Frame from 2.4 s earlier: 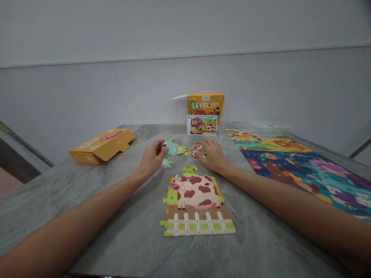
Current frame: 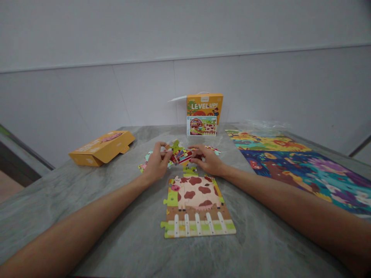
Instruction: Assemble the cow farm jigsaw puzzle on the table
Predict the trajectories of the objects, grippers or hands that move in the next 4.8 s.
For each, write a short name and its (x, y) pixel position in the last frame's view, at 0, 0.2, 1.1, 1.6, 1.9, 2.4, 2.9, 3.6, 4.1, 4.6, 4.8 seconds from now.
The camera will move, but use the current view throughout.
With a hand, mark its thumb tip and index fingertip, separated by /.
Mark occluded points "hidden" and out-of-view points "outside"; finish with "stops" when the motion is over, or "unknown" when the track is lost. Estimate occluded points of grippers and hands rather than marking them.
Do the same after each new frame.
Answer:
pale blue and green puzzle piece: (166, 164) (166, 164) (166, 164) (166, 164) (166, 164) (166, 164) (166, 164) (166, 164) (170, 163) (178, 163) (179, 162)
red and white barn puzzle piece: (184, 157) (183, 160) (180, 159) (179, 161) (164, 150) hidden hidden hidden hidden hidden hidden
green puzzle piece with white sheep: (174, 148) (191, 174) (189, 173) (189, 167) (175, 148) hidden hidden hidden hidden hidden hidden
red multicolored puzzle piece: hidden hidden hidden hidden (198, 149) (200, 152) (184, 160) hidden hidden hidden hidden
left hand: (172, 153)/(169, 150) (183, 165)/(185, 158) (178, 161)/(182, 159) (182, 166)/(186, 159) (169, 151)/(169, 145) (157, 150)/(154, 142) (180, 160)/(178, 156) (151, 150)/(150, 149) (174, 166)/(168, 169) (173, 164)/(175, 163) (176, 166)/(174, 165)
right hand: (192, 160)/(187, 149) (190, 162)/(185, 151) (189, 183)/(189, 174) (189, 176)/(187, 164) (193, 155)/(194, 148) (196, 157)/(197, 149) (188, 168)/(185, 155) (190, 158)/(191, 153) (196, 152)/(198, 152) (191, 164)/(185, 167) (191, 166)/(186, 169)

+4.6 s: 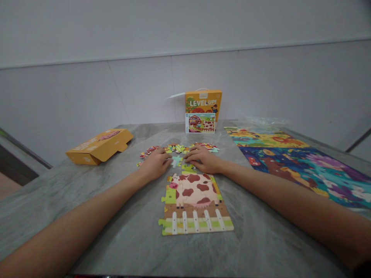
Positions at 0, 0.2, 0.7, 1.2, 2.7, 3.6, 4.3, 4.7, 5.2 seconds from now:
pale blue and green puzzle piece: (177, 161) (178, 159) (181, 160) (180, 161) (202, 165) (199, 168) (200, 169) (201, 168) (182, 167)
left hand: (172, 162)/(174, 160) (175, 164)/(172, 162) (174, 163)/(175, 162) (174, 161)/(174, 163) (188, 194)/(196, 176) (187, 193)/(197, 174) (188, 194)/(198, 178) (180, 181)/(183, 169) (176, 164)/(179, 162)
right hand: (190, 162)/(184, 165) (190, 163)/(185, 167) (188, 163)/(182, 156) (188, 162)/(184, 159) (197, 160)/(205, 160) (198, 164)/(204, 164) (197, 166)/(201, 165) (199, 177)/(200, 165) (184, 155)/(185, 161)

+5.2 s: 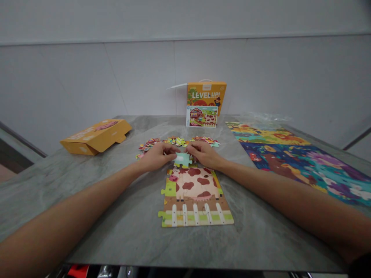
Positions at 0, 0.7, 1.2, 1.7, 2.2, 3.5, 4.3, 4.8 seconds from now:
assembled cow puzzle section: (193, 193) (193, 193) (193, 193) (193, 193) (193, 193) (191, 200) (190, 216) (190, 218)
pale blue and green puzzle piece: (183, 160) (175, 159) (187, 151) (191, 152) (194, 152) (202, 165) (201, 174) (205, 173)
left hand: (177, 157)/(179, 155) (170, 157)/(169, 157) (178, 157)/(180, 151) (185, 170)/(188, 166) (187, 178)/(195, 170) (184, 183)/(195, 176) (184, 197)/(198, 180) (185, 198)/(199, 180)
right hand: (185, 148)/(186, 155) (187, 153)/(187, 155) (190, 149)/(190, 151) (195, 148)/(191, 146) (198, 148)/(195, 145) (206, 164)/(203, 162) (206, 172)/(203, 169) (201, 178)/(204, 170)

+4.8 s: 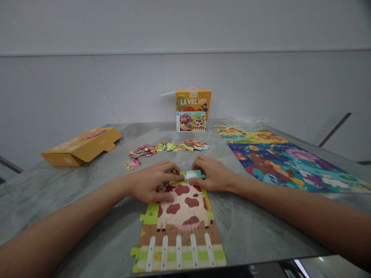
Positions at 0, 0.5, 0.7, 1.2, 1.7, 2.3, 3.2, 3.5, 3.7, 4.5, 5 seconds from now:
assembled cow puzzle section: (181, 221) (181, 221) (181, 221) (181, 221) (181, 221) (183, 219) (181, 213) stops
pale blue and green puzzle piece: (194, 175) (190, 161) (184, 161) (172, 166) (179, 159) (174, 160) (177, 151) stops
left hand: (174, 202)/(188, 182) (166, 197)/(175, 172) (167, 198)/(175, 173) (167, 198)/(175, 173) (169, 192)/(169, 175) outside/(222, 224) (169, 161)/(172, 156) (150, 152)/(144, 147) (152, 154)/(151, 149) (155, 154)/(158, 141) (149, 153)/(155, 142)
right hand: (191, 181)/(194, 172) (193, 162)/(192, 161) (187, 159)/(185, 157) (178, 158)/(175, 159) (183, 152)/(184, 152) (181, 158)/(181, 155) (185, 154)/(187, 154) (186, 153)/(187, 154) (187, 153)/(187, 154) (185, 158)/(182, 158) (186, 157)/(183, 157)

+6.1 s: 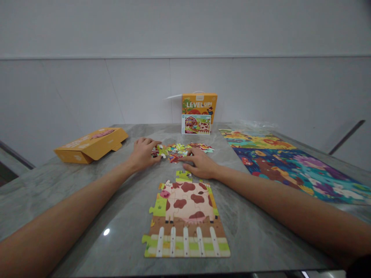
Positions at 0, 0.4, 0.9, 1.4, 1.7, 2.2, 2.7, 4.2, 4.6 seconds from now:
green puzzle piece with white sheep: (161, 151) (181, 164) (203, 175) (198, 175) stops
left hand: (159, 156)/(161, 144) (175, 166)/(183, 154) (182, 184)/(191, 182) (181, 185)/(190, 182) (182, 185)/(191, 182) (181, 185)/(191, 182) (181, 185)/(194, 182) (157, 156)/(152, 151) (160, 157)/(162, 151)
right hand: (183, 166)/(178, 160) (182, 161)/(177, 152) (203, 168)/(204, 164) (199, 174)/(197, 171) (199, 174)/(197, 171) (198, 174)/(197, 172) (200, 175)/(197, 174) (197, 179)/(194, 176) (197, 179)/(194, 175)

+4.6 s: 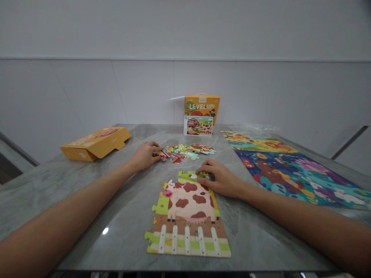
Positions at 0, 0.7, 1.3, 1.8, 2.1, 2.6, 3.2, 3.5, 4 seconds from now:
red, white and turquoise puzzle piece: hidden hidden (199, 149) (199, 149) (198, 148) (199, 149) (202, 147) (190, 159) hidden
left hand: (162, 156)/(165, 151) (160, 152)/(163, 143) (167, 159)/(168, 156) (170, 164)/(175, 157) (172, 166)/(178, 158) (173, 160)/(176, 146) (171, 160)/(172, 145) (180, 176)/(189, 160) (167, 157)/(167, 150)
right hand: (199, 179)/(195, 176) (199, 179)/(196, 176) (199, 153)/(198, 146) (198, 155)/(200, 153) (198, 154)/(199, 151) (197, 155)/(197, 146) (200, 152)/(201, 140) (190, 168)/(187, 152) (200, 153)/(201, 148)

